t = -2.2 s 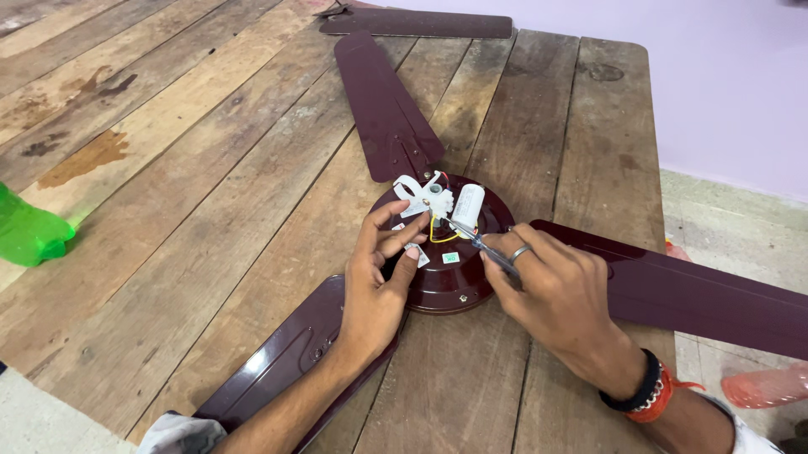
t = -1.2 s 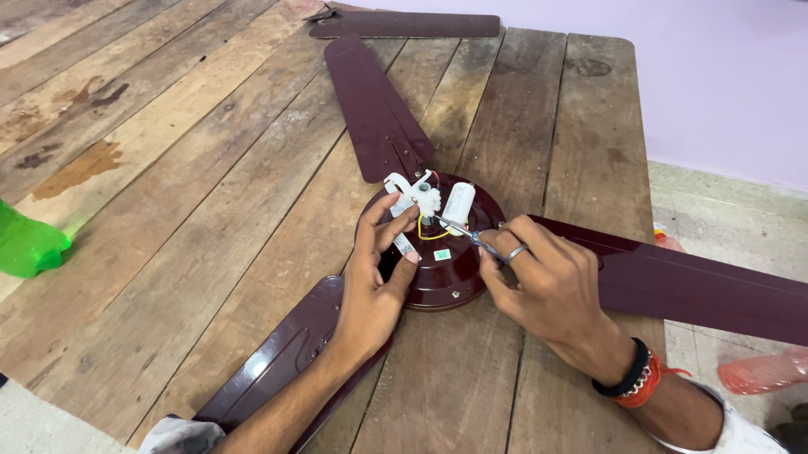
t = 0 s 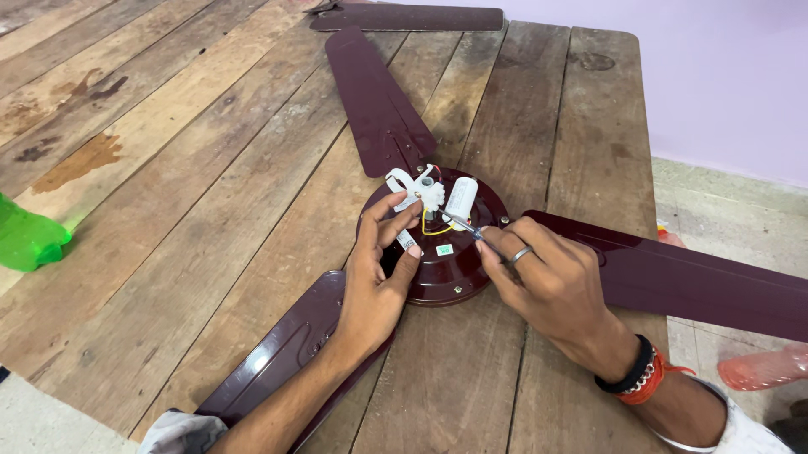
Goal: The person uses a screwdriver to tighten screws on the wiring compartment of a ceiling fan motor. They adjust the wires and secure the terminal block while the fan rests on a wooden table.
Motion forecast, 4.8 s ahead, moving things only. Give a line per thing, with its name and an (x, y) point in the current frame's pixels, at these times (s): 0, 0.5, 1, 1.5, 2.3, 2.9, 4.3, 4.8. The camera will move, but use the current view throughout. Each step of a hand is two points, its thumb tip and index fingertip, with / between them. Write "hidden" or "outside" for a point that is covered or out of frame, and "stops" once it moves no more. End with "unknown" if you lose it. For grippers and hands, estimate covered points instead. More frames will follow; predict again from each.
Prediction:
clear tester screwdriver with red cap: (477, 235) (469, 236) (469, 231) (473, 228) (473, 225) (486, 223) (508, 208) (510, 209)
right hand: (484, 247)/(488, 234) (479, 255)/(479, 239) (481, 252)/(479, 235) (481, 252)/(480, 232) (479, 243)/(481, 225) (479, 229)/(484, 213) (509, 204)/(514, 203) (511, 203)/(513, 204)

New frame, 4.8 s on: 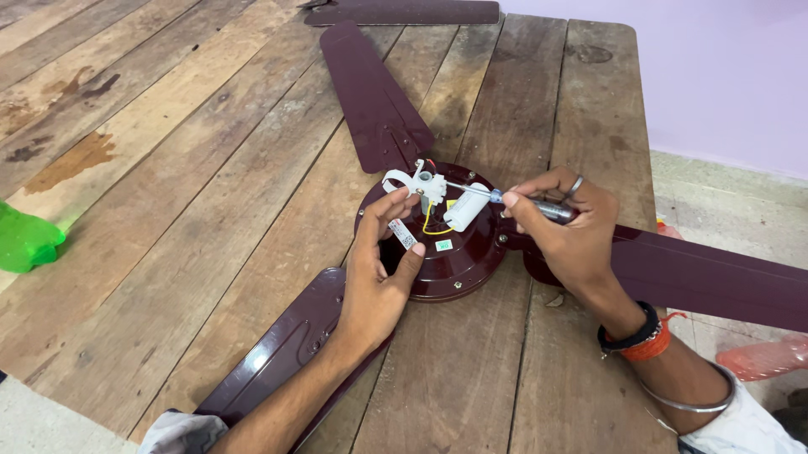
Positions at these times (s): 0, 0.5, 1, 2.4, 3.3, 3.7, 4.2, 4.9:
clear tester screwdriver with red cap: (510, 201) (495, 198) (500, 193) (523, 187) (517, 196) (518, 189) (516, 191) (514, 196)
left hand: (428, 243)/(406, 190) (425, 235)/(390, 174) (396, 206)/(390, 158) (403, 211)/(393, 164) (407, 216)/(398, 172) stops
right hand: (511, 195)/(513, 195) (488, 208)/(485, 186) (498, 196)/(499, 180) (534, 182)/(540, 173) (535, 190)/(541, 196) (520, 194)/(532, 183) (518, 198)/(535, 186) (518, 199)/(532, 190)

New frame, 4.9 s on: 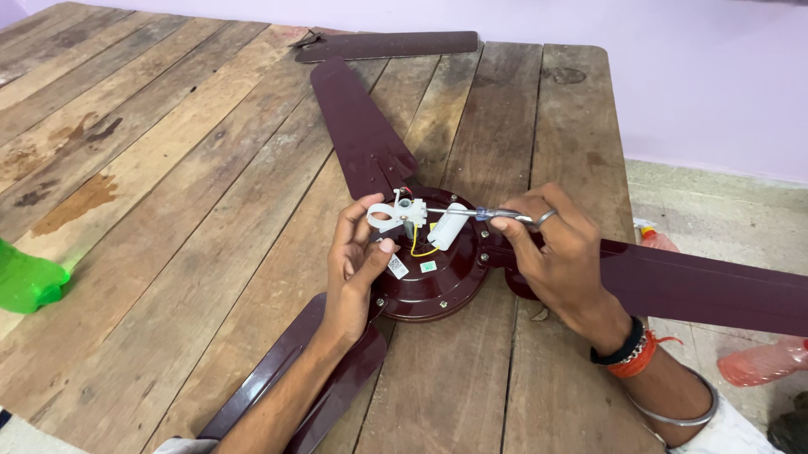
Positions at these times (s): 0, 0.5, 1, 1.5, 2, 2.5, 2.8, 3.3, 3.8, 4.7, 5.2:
clear tester screwdriver with red cap: (490, 214) (494, 218) (491, 223) (491, 226) (490, 229) (500, 215) (499, 215) (480, 217) (467, 190) (461, 221) (467, 209)
white cylindrical capacitor: (448, 226) (448, 226) (448, 226) (448, 226) (448, 226) (448, 226) (448, 226) (446, 243) (433, 263) stops
left hand: (395, 241)/(382, 197) (399, 242)/(384, 197) (397, 240)/(382, 195) (400, 243)/(384, 197) (401, 242)/(375, 190) (417, 262)/(421, 234) (405, 257)/(411, 236) (395, 249)/(391, 235) (392, 249)/(382, 226) stops
right hand: (493, 218)/(507, 208) (494, 217)/(507, 210) (488, 228)/(500, 217) (484, 231)/(499, 219) (486, 234)/(496, 226) (501, 221)/(508, 215) (496, 222)/(500, 213) (464, 231)/(461, 221) (445, 215)/(440, 198) (447, 228)/(442, 210) (443, 222)/(447, 224)

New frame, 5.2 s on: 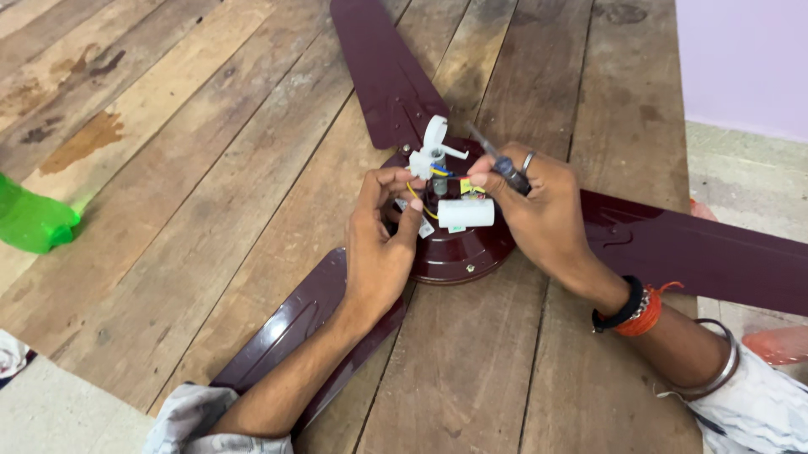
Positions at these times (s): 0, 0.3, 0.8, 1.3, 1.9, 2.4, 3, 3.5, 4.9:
clear tester screwdriver with red cap: (501, 163) (505, 146) (512, 151) (502, 167) (511, 199) (487, 227) (499, 201) (492, 170) (501, 164)
left hand: (420, 198)/(410, 171) (425, 198)/(419, 165) (464, 185)/(458, 172) (463, 183)/(455, 174) (462, 185)/(453, 178) (459, 187)/(453, 176) (455, 188)/(452, 180) stops
right hand: (474, 175)/(477, 179) (480, 170)/(479, 175) (480, 171)/(476, 173) (479, 180)/(481, 176) (467, 187)/(473, 180) (495, 186)/(480, 177) (477, 198)/(476, 187) (476, 190)/(475, 191) (473, 186)/(468, 183)

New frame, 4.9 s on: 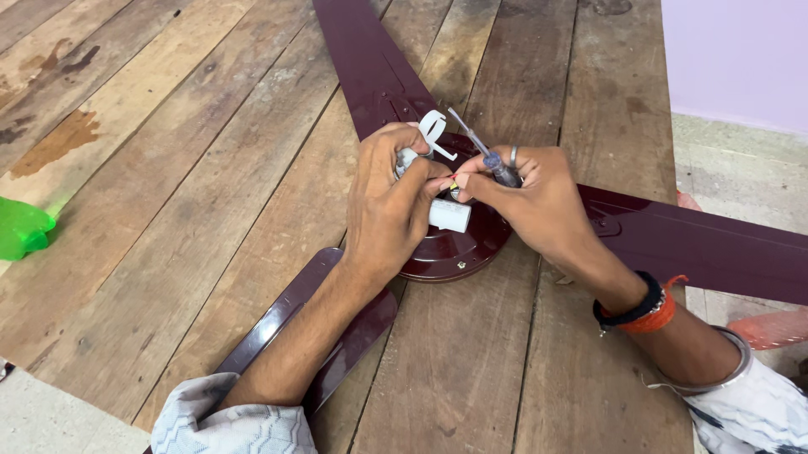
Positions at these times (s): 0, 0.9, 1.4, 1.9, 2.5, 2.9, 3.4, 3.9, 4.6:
clear tester screwdriver with red cap: (489, 156) (484, 165) (485, 186) (484, 187) (484, 187) (469, 190) (479, 191) (485, 183) (490, 168)
left hand: (451, 179)/(438, 176) (450, 180)/(442, 174) (448, 184)/(439, 173) (452, 181)/(433, 175) (446, 183)/(442, 170) (442, 182)/(441, 166) (444, 186)/(445, 169) (444, 179)/(438, 166) (416, 165)/(423, 150)

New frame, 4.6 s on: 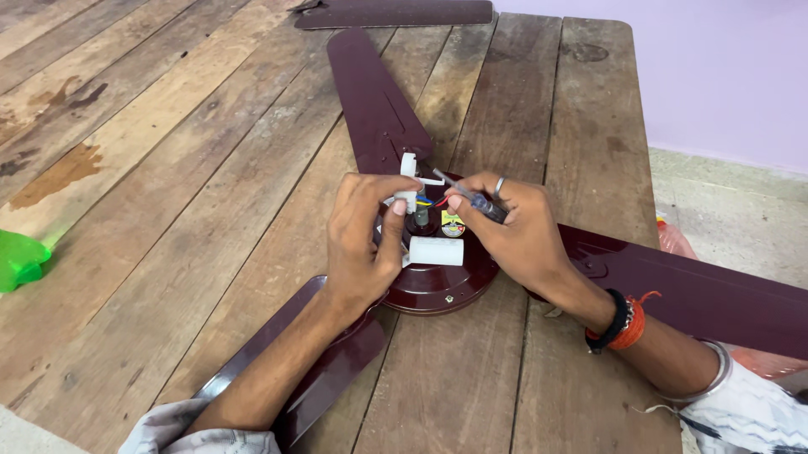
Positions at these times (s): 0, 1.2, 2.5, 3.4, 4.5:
clear tester screwdriver with red cap: (475, 199) (520, 183) (462, 259) (455, 246) (447, 250)
white cylindrical capacitor: (436, 251) (436, 251) (436, 263) (432, 256) (452, 271)
left hand: (403, 198)/(410, 184) (388, 200)/(391, 173) (424, 241)/(439, 226) (466, 261)/(444, 238) (455, 259)/(438, 233)
right hand: (453, 204)/(452, 196) (535, 173)/(522, 167) (446, 289)/(448, 269) (441, 285)/(447, 251) (446, 271)/(451, 256)

